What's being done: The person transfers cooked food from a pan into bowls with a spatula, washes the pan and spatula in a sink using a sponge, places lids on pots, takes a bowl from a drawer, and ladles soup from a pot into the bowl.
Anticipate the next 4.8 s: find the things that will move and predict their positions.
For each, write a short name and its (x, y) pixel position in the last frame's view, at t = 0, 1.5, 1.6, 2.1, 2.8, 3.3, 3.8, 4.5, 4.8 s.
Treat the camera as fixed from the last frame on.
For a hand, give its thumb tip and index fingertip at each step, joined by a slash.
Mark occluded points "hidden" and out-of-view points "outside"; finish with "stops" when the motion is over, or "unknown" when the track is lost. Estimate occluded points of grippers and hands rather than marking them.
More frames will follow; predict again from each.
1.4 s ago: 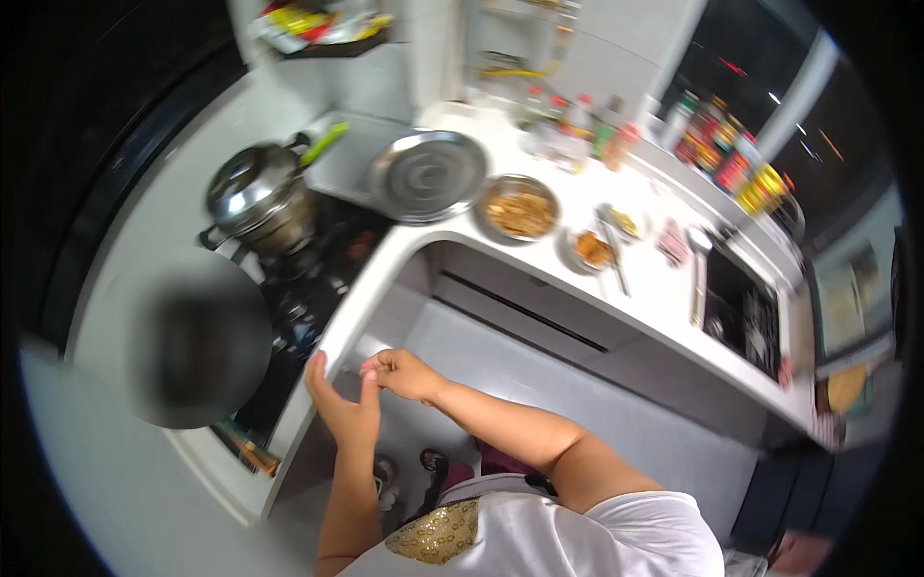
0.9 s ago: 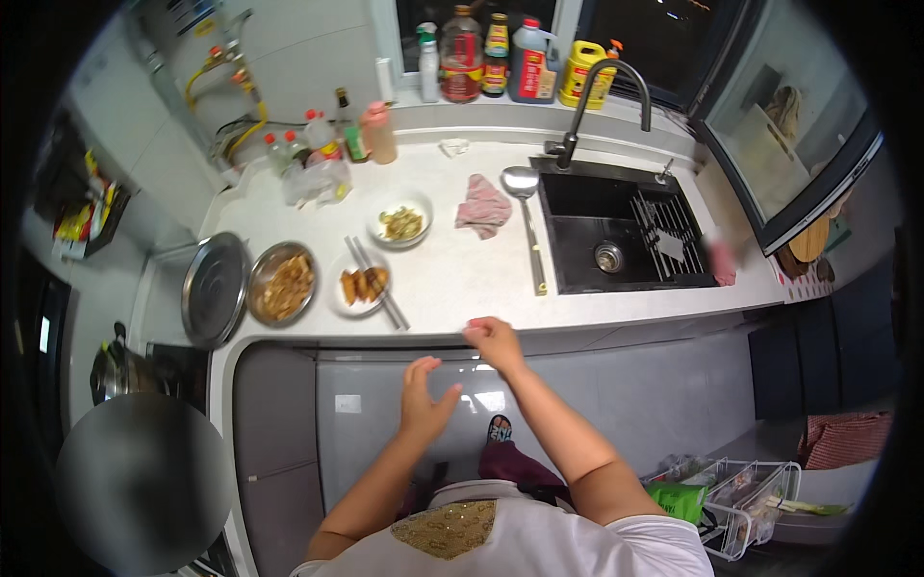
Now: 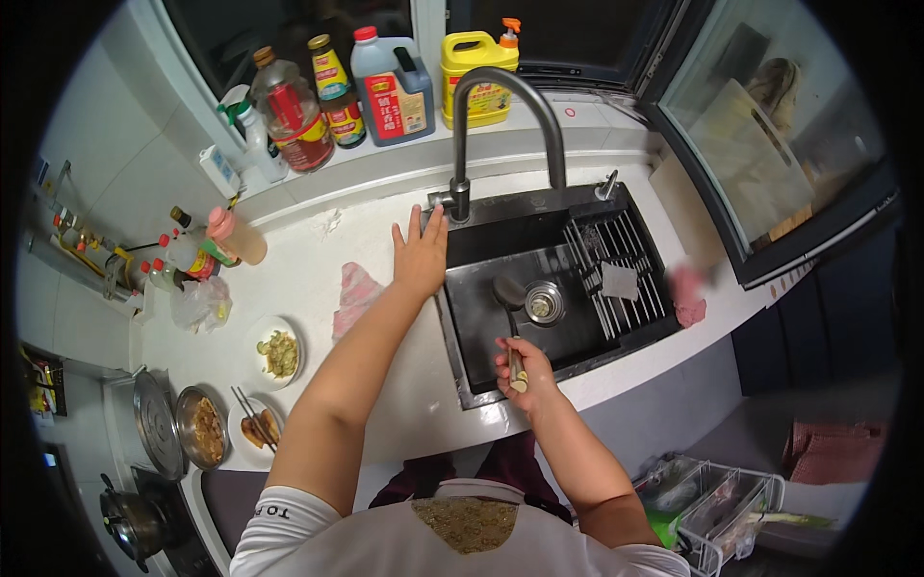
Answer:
steel spatula with cream handle: (513, 329) (550, 301) (553, 305) (547, 309) (533, 328) (527, 309) (539, 304) (524, 310) (533, 316)
gray dish sponge cloth: (619, 281) (536, 278) (526, 286) (532, 296) (517, 311) (528, 297) (538, 283) (532, 294) (531, 282)
left hand: (434, 248)/(438, 220) (552, 318)/(549, 318) (557, 328)/(554, 327) (552, 333)/(546, 332) (535, 370)/(522, 343) (513, 293)/(532, 314) (534, 321)/(540, 337) (524, 335)/(529, 342) (539, 327)/(537, 335)
right hand: (508, 340)/(502, 343) (534, 289)/(534, 276) (523, 294)/(525, 282) (527, 288)/(522, 293) (516, 307)/(512, 313) (515, 296)/(510, 302) (537, 284)/(543, 289) (533, 283)/(532, 287) (529, 285)/(531, 287)

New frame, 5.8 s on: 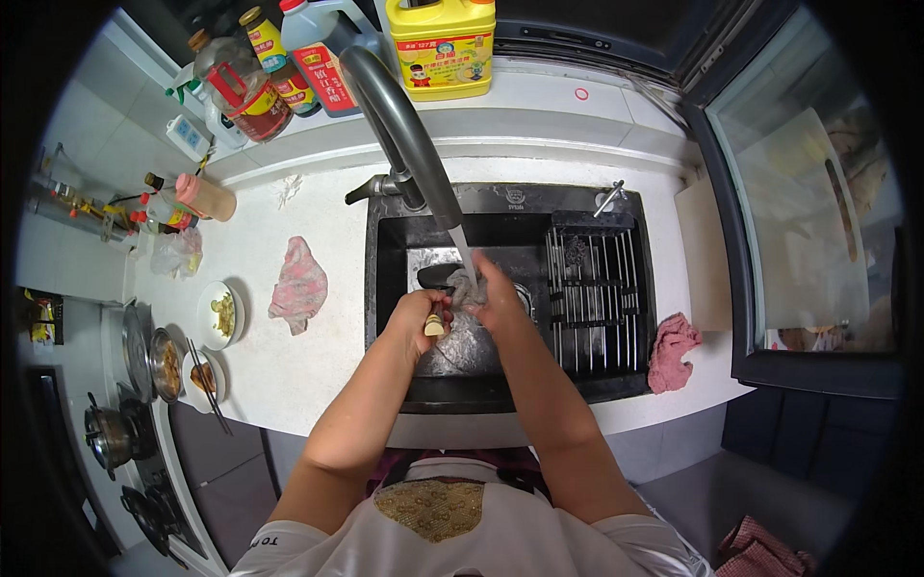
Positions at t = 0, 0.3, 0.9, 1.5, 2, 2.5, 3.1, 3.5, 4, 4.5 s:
steel spatula with cream handle: (436, 303) (461, 300) (469, 287) (479, 307) (439, 307) (412, 350) (272, 299) (323, 299) (349, 279) (344, 286)
gray dish sponge cloth: (465, 287) (503, 270) (580, 274) stops
pink and white striped cloth: (297, 284) (297, 284) (297, 284) (297, 284) (297, 284) (297, 284) (297, 284) (366, 194) (542, 182) (505, 206)
left hand: (440, 291)/(447, 300) (469, 286)/(473, 296) (454, 268)/(469, 274) (438, 290)/(434, 239) (445, 326)/(445, 310) (414, 352)/(423, 356) (291, 333)/(297, 335) (329, 339)/(335, 343) (353, 321)/(362, 325) (351, 327)/(358, 331)
right hand: (479, 251)/(471, 265) (490, 262)/(496, 267) (459, 295)/(463, 274) (467, 308)/(476, 289) (427, 321)/(434, 303) (411, 361)/(399, 340) (328, 322)/(318, 289) (359, 213)/(366, 189) (515, 177)/(535, 164) (508, 209)/(516, 193)

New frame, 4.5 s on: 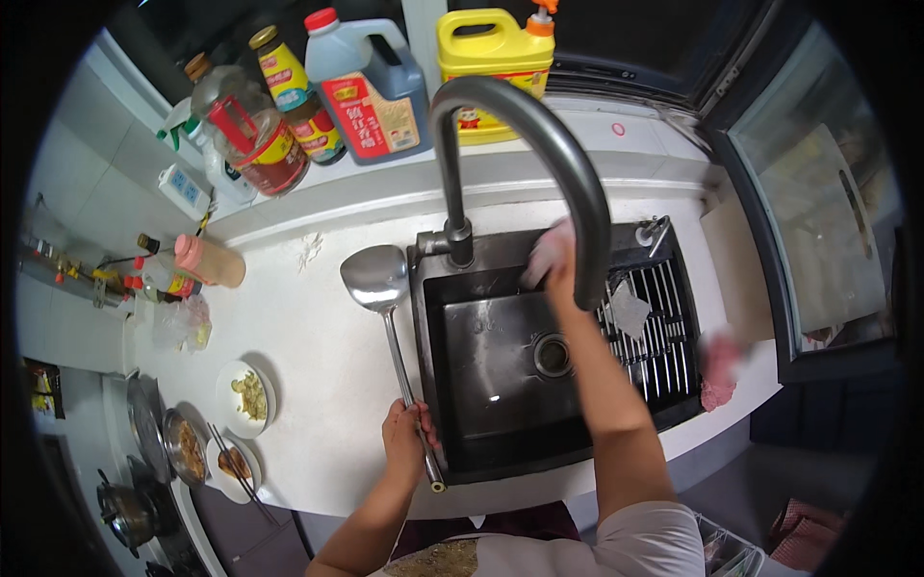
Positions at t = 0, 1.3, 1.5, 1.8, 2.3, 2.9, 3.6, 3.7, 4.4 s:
steel spatula with cream handle: (399, 361) (359, 431) (390, 438) (367, 421) (351, 423) (378, 520) (235, 576) (223, 573) hidden
pink and white striped cloth: (549, 252) (560, 464) (586, 449) (422, 418) (396, 403) stops
left hand: (414, 405)/(423, 408) (367, 457)/(378, 460) (395, 465)/(406, 468) (380, 457)/(393, 458) (363, 454)/(375, 456) (366, 526)/(386, 538) outside outside/(212, 575) unknown
right hand: (555, 255)/(562, 239) (561, 500)/(552, 490) (579, 479)/(575, 466) (445, 460)/(430, 448) (498, 422)/(500, 389) (392, 504)/(375, 495) outside outside/(234, 573) (61, 421)/(53, 411)

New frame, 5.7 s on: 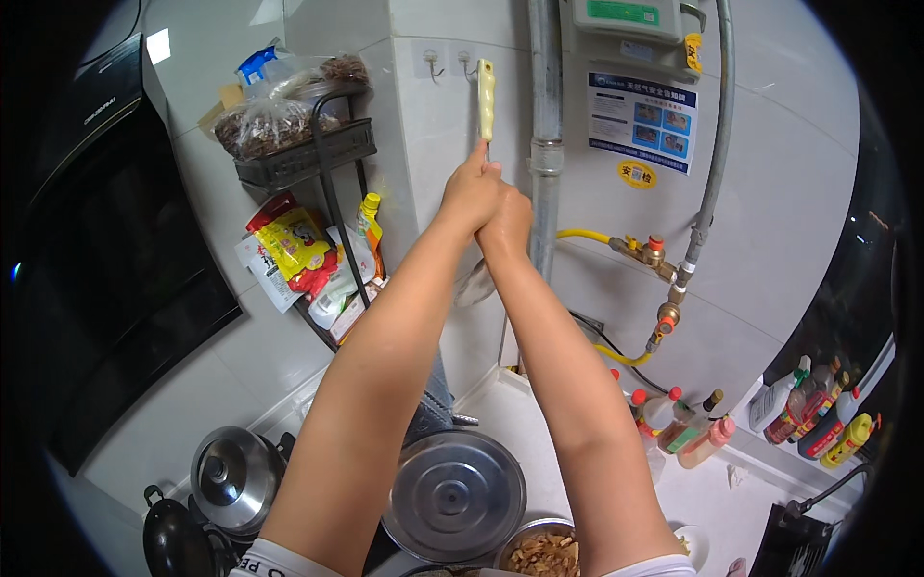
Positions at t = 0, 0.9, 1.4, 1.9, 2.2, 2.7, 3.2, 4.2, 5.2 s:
steel spatula with cream handle: (485, 188) (477, 222) (477, 222) (477, 222) (477, 222) (477, 222) hidden hidden hidden
large flat steel wok lid: (452, 496) (452, 496) (431, 513) outside outside outside (178, 562) (177, 562) (188, 565)
left hand: (493, 163)/(480, 143) (416, 454)/(410, 450) (391, 547)/(376, 530) outside outside outside outside outside outside
right hand: (475, 182)/(476, 185) (499, 437)/(518, 425) (491, 473)/(504, 466) outside outside outside outside outside outside

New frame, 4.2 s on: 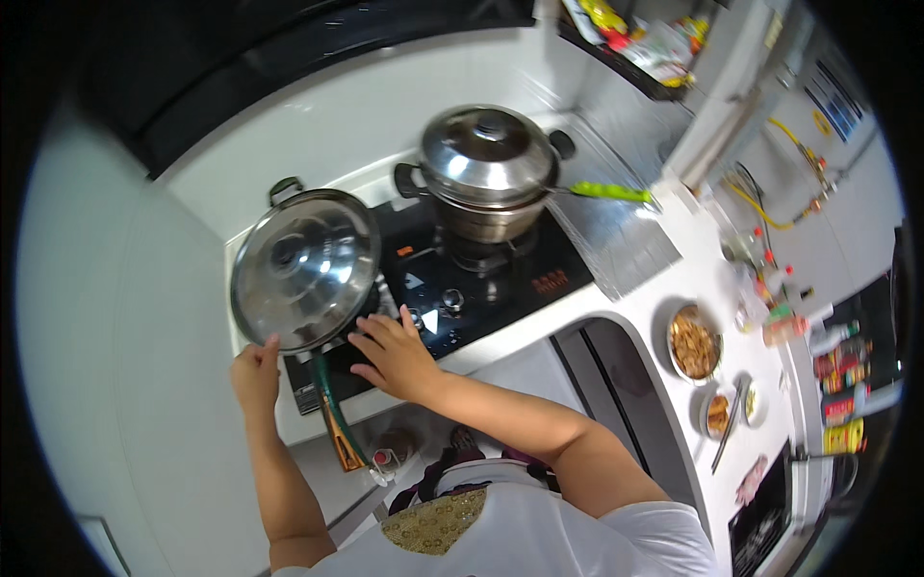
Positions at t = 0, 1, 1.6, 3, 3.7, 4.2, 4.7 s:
gray dish rack drawer: (614, 397) (647, 422) (633, 427) (594, 439) (605, 446) (622, 440) (652, 432)
empty white bowl: hidden hidden hidden (587, 373) (579, 447) (612, 422) (647, 407)
left hand: (276, 337)/(273, 366) (626, 363)/(638, 375) (607, 379)/(614, 399) (564, 363)/(556, 390) (564, 441)/(576, 430) (601, 414)/(608, 407) (636, 397)/(644, 393)
right hand: (359, 367)/(355, 336) (669, 465)/(666, 444) (656, 483)/(641, 470) (574, 368)/(594, 388) (600, 487)/(589, 485) (629, 475)/(627, 472) (656, 445)/(662, 441)

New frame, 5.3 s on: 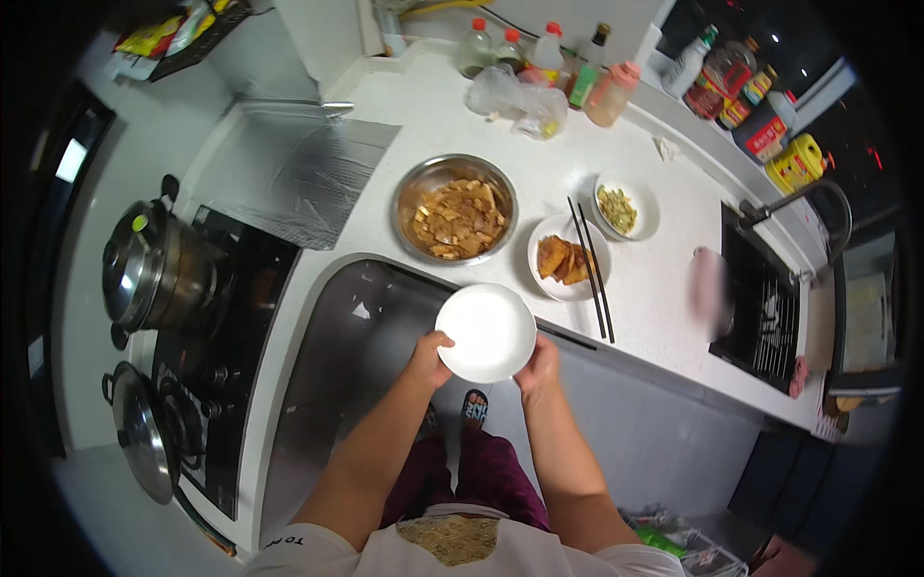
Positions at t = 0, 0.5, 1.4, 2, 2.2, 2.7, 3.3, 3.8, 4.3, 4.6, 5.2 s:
empty white bowl: (485, 332) (301, 334) (116, 318) (89, 308) (90, 295) (99, 286) (90, 329) (103, 349) (108, 347) (114, 352) (113, 354)
domed steel pot lid: (131, 263) (131, 263) (114, 256) (115, 193) (179, 120) (326, 159) (264, 163) stops
ladle with green handle: (140, 224) (140, 224) (140, 224) (140, 224) (140, 224) (140, 224) (140, 224) (137, 270) (147, 248) (149, 242) (127, 262)
left hand: (449, 341)/(468, 321) (262, 379)/(279, 336) (115, 356)/(122, 339) (87, 346)/(93, 321) (84, 335)/(92, 309) (90, 324)/(101, 300) (88, 359)/(96, 336) (103, 381)/(110, 358) (108, 380)/(116, 357) (116, 385)/(124, 364) (117, 388)/(121, 363)
right hand: (528, 332)/(516, 321) (346, 304)/(323, 308) (121, 248)/(102, 246) (123, 154)/(119, 146) (195, 100)/(195, 96) (338, 161)/(335, 162) (189, 267)/(166, 238) (161, 265)/(159, 239) (156, 237)/(174, 222) (160, 229)/(174, 222) (155, 252)/(153, 241)

